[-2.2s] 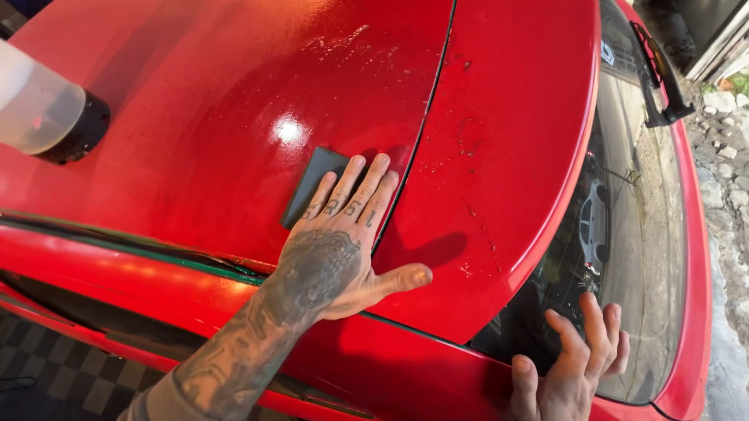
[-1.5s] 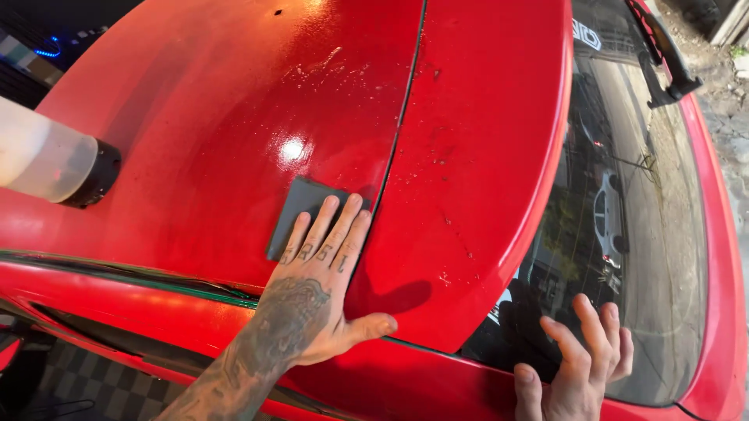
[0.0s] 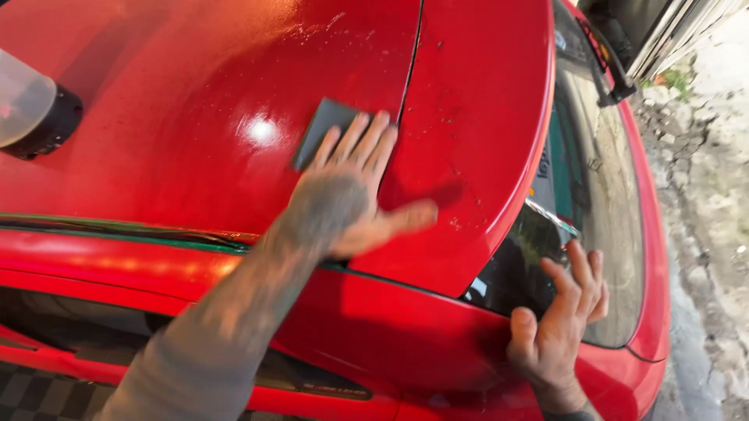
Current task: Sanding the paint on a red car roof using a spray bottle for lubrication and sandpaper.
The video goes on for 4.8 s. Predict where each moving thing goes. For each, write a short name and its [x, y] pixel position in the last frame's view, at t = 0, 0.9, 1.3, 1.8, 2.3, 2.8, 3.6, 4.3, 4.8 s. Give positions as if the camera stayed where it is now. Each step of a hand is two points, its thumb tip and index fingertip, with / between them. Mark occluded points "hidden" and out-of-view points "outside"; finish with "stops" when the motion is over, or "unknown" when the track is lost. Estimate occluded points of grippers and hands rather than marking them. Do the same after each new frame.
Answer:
dark gray sandpaper sheet: [329, 133] [334, 135] [323, 111] [337, 86] [345, 77] [357, 72] [322, 186] [316, 128] [299, 150]
left hand: [429, 219]/[385, 127] [408, 214]/[379, 128] [422, 172]/[378, 99] [440, 148]/[397, 85] [440, 139]/[396, 74] [444, 153]/[406, 77] [414, 287]/[380, 168] [409, 236]/[363, 136] [405, 253]/[363, 150]
right hand: [522, 305]/[551, 262] [522, 297]/[557, 257] [552, 299]/[580, 261] [560, 296]/[583, 253] [564, 287]/[588, 249] [562, 292]/[590, 255] [559, 293]/[591, 258] [549, 291]/[578, 254] [547, 289]/[577, 250]

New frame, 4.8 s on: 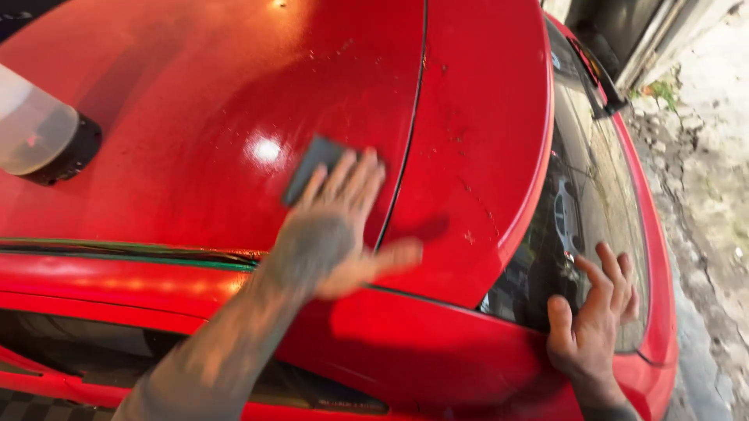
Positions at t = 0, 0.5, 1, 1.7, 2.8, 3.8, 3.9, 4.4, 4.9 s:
dark gray sandpaper sheet: [317, 171] [323, 181] [322, 183] [345, 166] [371, 104] [266, 152] [248, 135] [254, 195] [189, 168]
left hand: [420, 267]/[376, 168] [428, 269]/[381, 172] [423, 272]/[379, 173] [439, 267]/[402, 159] [445, 185]/[417, 103] [360, 206]/[320, 127] [360, 180]/[313, 113] [340, 238]/[288, 158] [322, 202]/[270, 146]
right hand: [556, 299]/[584, 262] [557, 301]/[584, 265] [559, 302]/[585, 265] [573, 295]/[592, 267] [562, 296]/[586, 265] [566, 304]/[590, 269] [564, 306]/[588, 270] [561, 301]/[586, 273] [555, 310]/[577, 282]

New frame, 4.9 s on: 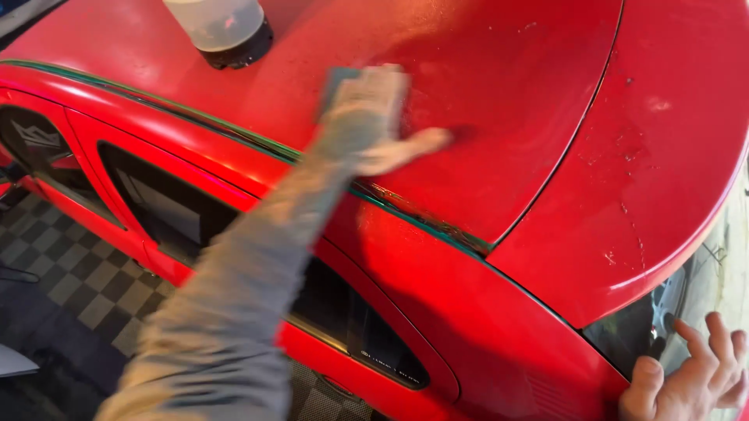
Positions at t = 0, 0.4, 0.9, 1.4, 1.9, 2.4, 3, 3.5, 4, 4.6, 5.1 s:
dark gray sandpaper sheet: [342, 91] [411, 74] [392, 108] [360, 60] [389, 61] [379, 52] [461, 53] [494, 55] [519, 92] [504, 133] [471, 155]
left hand: [454, 165]/[415, 95] [488, 154]/[452, 75] [453, 179]/[437, 91] [438, 118]/[410, 51] [480, 112]/[444, 43] [458, 94]/[426, 34] [535, 101]/[492, 57] [558, 127]/[530, 56] [575, 184]/[559, 97] [552, 263]/[545, 148] [540, 278]/[532, 158]
right hand: [652, 357]/[682, 339] [664, 353]/[691, 326] [669, 359]/[690, 329] [671, 370]/[699, 335] [678, 367]/[701, 331] [676, 366]/[704, 331] [672, 370]/[706, 338] [679, 367]/[714, 338] [671, 364]/[708, 333] [675, 369]/[705, 337] [670, 365]/[699, 333]

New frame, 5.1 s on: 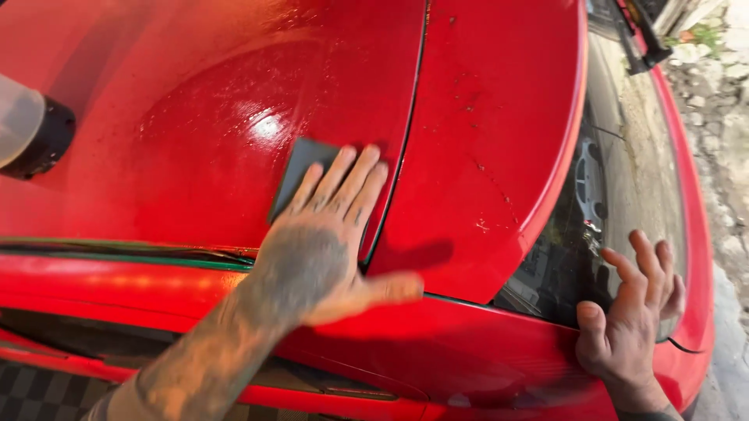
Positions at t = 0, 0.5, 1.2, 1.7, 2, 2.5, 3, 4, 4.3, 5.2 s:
dark gray sandpaper sheet: [307, 179] [325, 133] [320, 156] [300, 188] [334, 75] [303, 176] [326, 102] [295, 208] [234, 179] [313, 204]
left hand: [425, 279]/[379, 151] [435, 235]/[385, 127] [434, 249]/[388, 136] [407, 306]/[373, 175] [440, 154]/[403, 69] [400, 292]/[373, 166] [434, 179]/[391, 82] [404, 292]/[348, 169] [403, 291]/[348, 168] [406, 283]/[349, 162]

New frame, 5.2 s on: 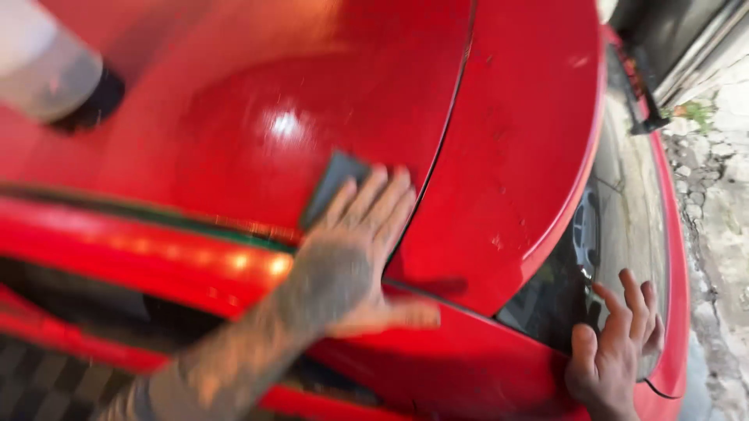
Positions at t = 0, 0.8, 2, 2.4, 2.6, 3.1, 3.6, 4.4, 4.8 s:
dark gray sandpaper sheet: [338, 188] [331, 185] [269, 143] [314, 117] [262, 130] [273, 110] [313, 127] [285, 104] [299, 113]
left hand: [418, 270]/[375, 153] [429, 308]/[400, 176] [396, 224]/[340, 128] [417, 203]/[362, 108] [377, 223]/[340, 121] [389, 185]/[344, 93] [402, 205]/[364, 109] [387, 172]/[340, 86] [389, 196]/[348, 106]

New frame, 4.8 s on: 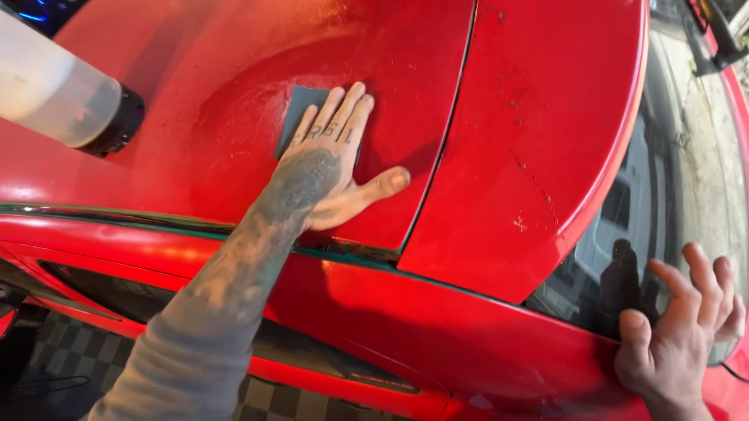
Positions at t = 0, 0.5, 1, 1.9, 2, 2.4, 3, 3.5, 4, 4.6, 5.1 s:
dark gray sandpaper sheet: [305, 119] [300, 159] [351, 175] [327, 181] [335, 132] outside [325, 127] [379, 74] [264, 117] [235, 146] [315, 174]
left hand: [399, 197]/[358, 106] [398, 233]/[359, 131] [461, 285]/[420, 155] [442, 280]/[393, 158] [450, 218]/[406, 115] outside [425, 206]/[390, 106] [485, 138]/[440, 50] [383, 187]/[333, 99] [372, 210]/[319, 126] [390, 223]/[321, 144]
right hand: [627, 311]/[654, 264] [628, 306]/[655, 258] [631, 304]/[658, 258] [634, 302]/[655, 275] [646, 305]/[668, 278] [638, 320]/[668, 293] [642, 298]/[660, 276] [660, 304]/[670, 278] [657, 305]/[664, 279] [657, 305]/[667, 278] [660, 309]/[670, 282]

